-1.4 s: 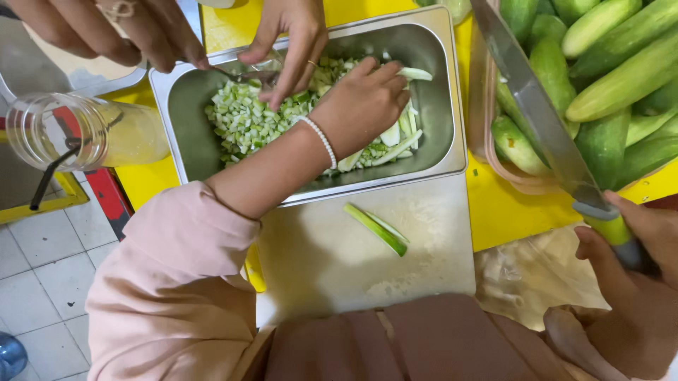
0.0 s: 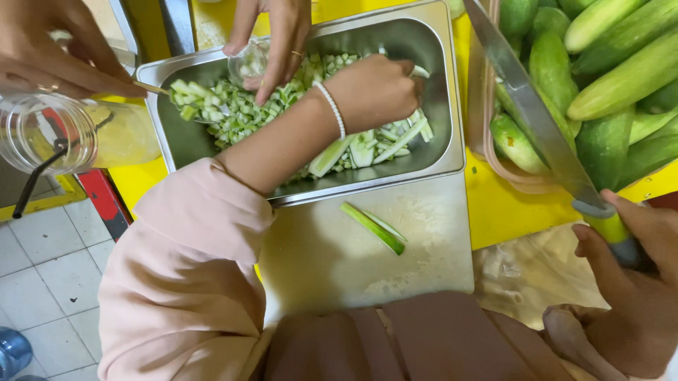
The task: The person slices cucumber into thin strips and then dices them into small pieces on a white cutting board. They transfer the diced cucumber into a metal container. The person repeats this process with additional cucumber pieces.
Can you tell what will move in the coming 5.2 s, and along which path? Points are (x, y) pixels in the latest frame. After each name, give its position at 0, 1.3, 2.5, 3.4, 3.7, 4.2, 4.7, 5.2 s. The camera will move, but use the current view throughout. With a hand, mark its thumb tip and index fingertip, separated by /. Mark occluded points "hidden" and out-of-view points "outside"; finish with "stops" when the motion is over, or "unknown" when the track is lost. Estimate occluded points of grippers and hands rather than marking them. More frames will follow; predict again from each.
kitchen knife with green and grey handle: (557, 151) (495, 226) (393, 269) (396, 258) (382, 263) (389, 257) stops
bunch of thin cucumber strips: (408, 76) (333, 247) (316, 271) (322, 271) (323, 268) (321, 273) (317, 270) (325, 267)
left hand: (396, 93)/(392, 99) (337, 249)/(336, 250) (335, 288)/(301, 248) (314, 289)/(302, 279) (333, 272)/(314, 259) (316, 278)/(308, 265) (297, 275)/(294, 276) (332, 273)/(325, 264)
right hand: (579, 229)/(611, 194) (520, 287)/(539, 263) (431, 313)/(427, 295) (431, 306)/(428, 285) (418, 306)/(413, 287) (425, 308)/(423, 286) (422, 309)/(420, 288) (424, 313)/(421, 290)

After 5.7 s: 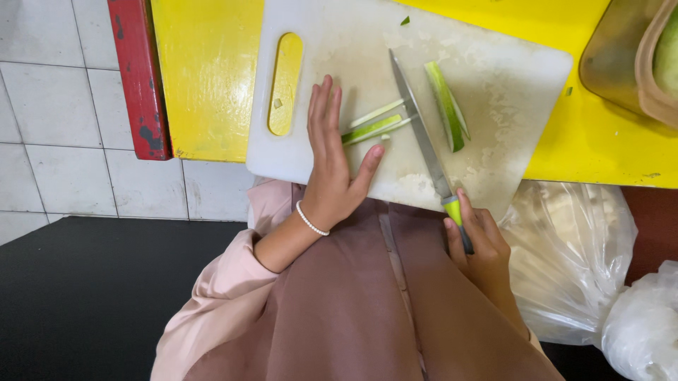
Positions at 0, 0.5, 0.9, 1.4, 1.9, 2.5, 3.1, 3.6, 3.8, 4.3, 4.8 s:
kitchen knife with green and grey handle: (431, 159) (443, 147) (422, 153) (415, 125) (391, 117) (386, 116) (396, 117) (378, 113) (392, 107) (378, 118) (391, 108)
bunch of thin cucumber strips: (376, 125) (376, 125) (373, 123) (368, 127) (364, 129) (361, 130) (366, 130) (361, 132) (361, 138) (365, 131) (355, 137)
left hand: (379, 139)/(340, 84) (384, 135)/(388, 123) (385, 129)/(383, 129) (383, 129)/(378, 132) (381, 131)/(379, 131) (378, 135)/(377, 133) (378, 134)/(372, 135) (376, 137)/(373, 137) (385, 144)/(374, 128) (367, 140)/(362, 140) (367, 142)/(360, 137)
right hand: (447, 219)/(456, 192) (462, 216)/(472, 188) (447, 217)/(452, 189) (440, 201)/(446, 172) (418, 182)/(419, 153) (420, 178)/(415, 151) (424, 187)/(429, 155) (411, 169)/(399, 142) (425, 179)/(426, 149) (408, 180)/(407, 151) (420, 174)/(421, 143)

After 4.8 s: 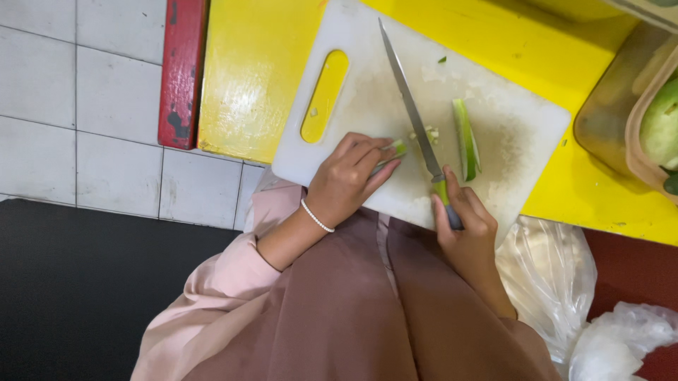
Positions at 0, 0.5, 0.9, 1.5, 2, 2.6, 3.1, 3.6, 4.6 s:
kitchen knife with green and grey handle: (421, 132) (412, 154) (396, 133) (394, 146) (398, 145) (370, 136) (380, 134) (372, 129) (364, 134)
bunch of thin cucumber strips: (390, 153) (398, 148) (396, 145) (381, 149) (376, 157) (374, 153) (380, 163) (388, 152) (384, 150)
left hand: (400, 160)/(394, 155) (390, 161)/(387, 160) (390, 160)/(385, 160) (387, 160)/(382, 161) (391, 170)/(383, 152) (379, 165)/(372, 166) (388, 163)/(374, 167) (389, 161)/(376, 172) (376, 166)/(368, 171)
right hand: (438, 196)/(445, 168) (430, 218)/(439, 192) (424, 192)/(419, 167) (417, 208)/(421, 180) (425, 214)/(430, 187) (405, 198)/(397, 174) (404, 190)/(404, 163) (406, 190)/(400, 164) (400, 194)/(393, 170)

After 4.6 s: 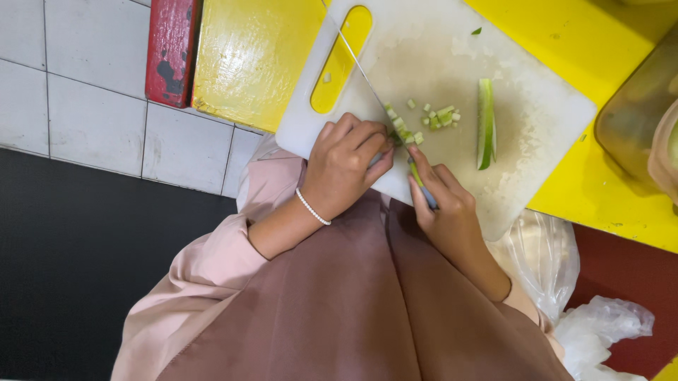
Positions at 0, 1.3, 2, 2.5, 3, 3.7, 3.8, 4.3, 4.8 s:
kitchen knife with green and grey handle: (381, 106) (433, 114) (454, 155) (566, 231) (551, 198) (488, 153) (450, 157) (458, 141) (431, 146)
bunch of thin cucumber strips: (411, 127) (449, 120) (460, 118) stops
green-skinned cucumber wedge: (486, 124) (486, 124) (486, 124) (483, 135) (471, 116) (406, 133) (388, 133) (393, 132) (396, 125)
left hand: (393, 144)/(384, 149) (398, 138)/(388, 142) (468, 201)/(486, 172) (507, 122)/(515, 115) (494, 153)/(473, 161) (444, 212)/(441, 205) (423, 201)/(421, 194) (401, 169)/(401, 163) (411, 165)/(404, 147)
right hand: (413, 176)/(410, 149) (451, 184)/(456, 159) (484, 226)/(473, 207) (576, 275)/(589, 260) (557, 255)/(577, 239) (500, 230)/(517, 197) (470, 228)/(483, 192) (468, 209)/(482, 175) (446, 217)/(454, 189)

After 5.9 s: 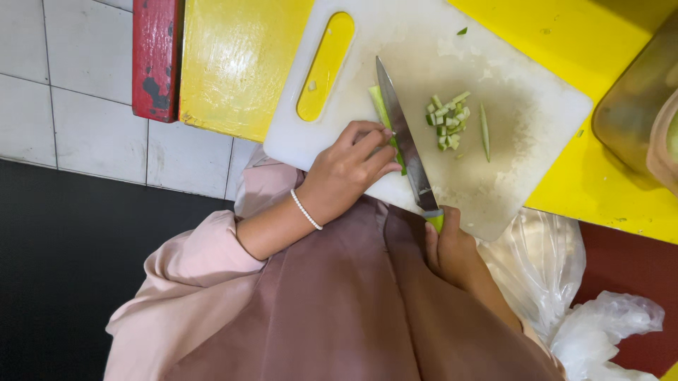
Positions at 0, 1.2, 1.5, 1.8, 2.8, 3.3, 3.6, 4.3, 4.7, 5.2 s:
kitchen knife with green and grey handle: (413, 162) (403, 132) (396, 132) (402, 125) (429, 150) (428, 124) (409, 121) (402, 109) (400, 119) (409, 122)
green-skinned cucumber wedge: (389, 130) (382, 119) (387, 121) (381, 118) (385, 140) (383, 140) (380, 141) (377, 147) stops
left hand: (401, 157)/(391, 152) (398, 162)/(393, 146) (395, 160)/(390, 147) (395, 159)/(391, 147) (405, 139)/(391, 134) (406, 135)/(393, 131) (407, 135)/(395, 132) (385, 147)/(377, 139) (389, 143)/(378, 137) (375, 158)/(369, 139)
right hand: (429, 226)/(439, 214) (426, 200)/(434, 187) (416, 195)/(428, 181) (428, 188)/(436, 169) (445, 218)/(452, 205) (441, 193)/(452, 179) (429, 187)/(436, 176) (421, 171)/(430, 159) (420, 184)/(428, 173) (426, 192)/(438, 177)

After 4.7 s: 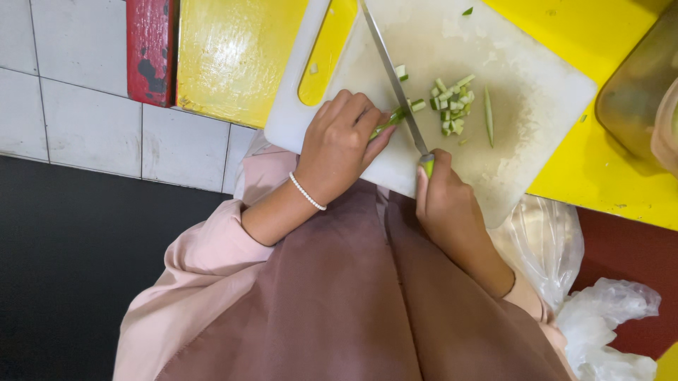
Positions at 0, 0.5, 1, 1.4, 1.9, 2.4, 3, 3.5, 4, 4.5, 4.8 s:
kitchen knife with green and grey handle: (403, 103) (412, 105) (405, 101) (421, 98) (410, 108) (401, 97) (390, 95) (386, 105) (388, 112) (395, 109) (373, 110)
green-skinned cucumber wedge: (377, 129) (378, 127) (376, 125) (369, 125) (369, 127) (364, 132) stops
left hand: (392, 125)/(381, 120) (379, 141)/(373, 121) (373, 133)/(367, 125) (370, 129)/(364, 123) (373, 128)/(361, 124) (374, 130)/(368, 123) (376, 128)/(371, 123) (379, 125)/(375, 120) (380, 127)/(372, 123) (381, 144)/(371, 114) (365, 136)/(358, 132)
right hand: (424, 169)/(431, 158) (429, 177)/(441, 162) (426, 167)/(435, 153) (437, 171)/(450, 158) (429, 180)/(440, 166) (426, 162)/(432, 149) (415, 158)/(422, 144) (410, 174)/(419, 159) (412, 183)/(420, 169) (415, 182)/(427, 165) (398, 167)/(406, 151)

